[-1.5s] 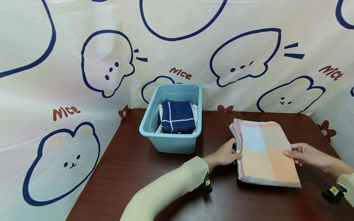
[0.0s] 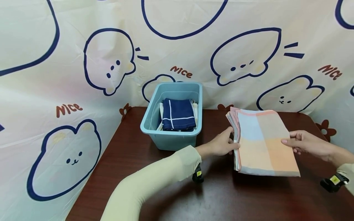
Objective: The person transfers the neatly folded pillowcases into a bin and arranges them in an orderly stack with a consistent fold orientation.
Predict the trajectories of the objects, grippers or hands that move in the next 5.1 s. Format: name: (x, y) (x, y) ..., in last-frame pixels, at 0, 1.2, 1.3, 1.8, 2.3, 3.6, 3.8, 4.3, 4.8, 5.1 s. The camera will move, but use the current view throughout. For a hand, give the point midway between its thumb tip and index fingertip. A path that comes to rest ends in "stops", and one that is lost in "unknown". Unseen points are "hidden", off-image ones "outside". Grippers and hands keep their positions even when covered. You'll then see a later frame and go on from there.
folded pastel plaid pillowcases: (263, 141) (257, 135) (256, 134) (253, 130) (247, 127) (232, 122) (229, 121) (222, 119) (215, 117) (210, 115)
left hand: (235, 140) (228, 134) (227, 133) (224, 129) (218, 126) (203, 121) (201, 119) (194, 119) (187, 116) (184, 115)
right hand: (277, 143) (271, 136) (271, 136) (267, 132) (261, 129) (246, 122) (244, 121) (236, 120) (229, 118) (225, 115)

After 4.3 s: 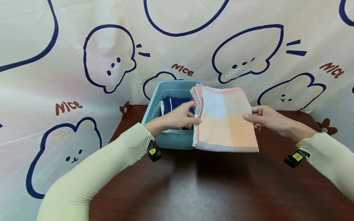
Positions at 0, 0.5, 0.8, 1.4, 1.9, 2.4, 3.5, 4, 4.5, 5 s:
folded pastel plaid pillowcases: (225, 117) (217, 115) (213, 113) (204, 110) (198, 108) (189, 107) (176, 104) stops
left hand: (196, 117) (189, 114) (186, 113) (177, 110) (173, 106) (166, 104) (154, 100) (152, 100) (153, 99) (155, 103)
right hand: (239, 118) (231, 116) (227, 113) (218, 110) (214, 109) (205, 107) (190, 103) (188, 103) stops

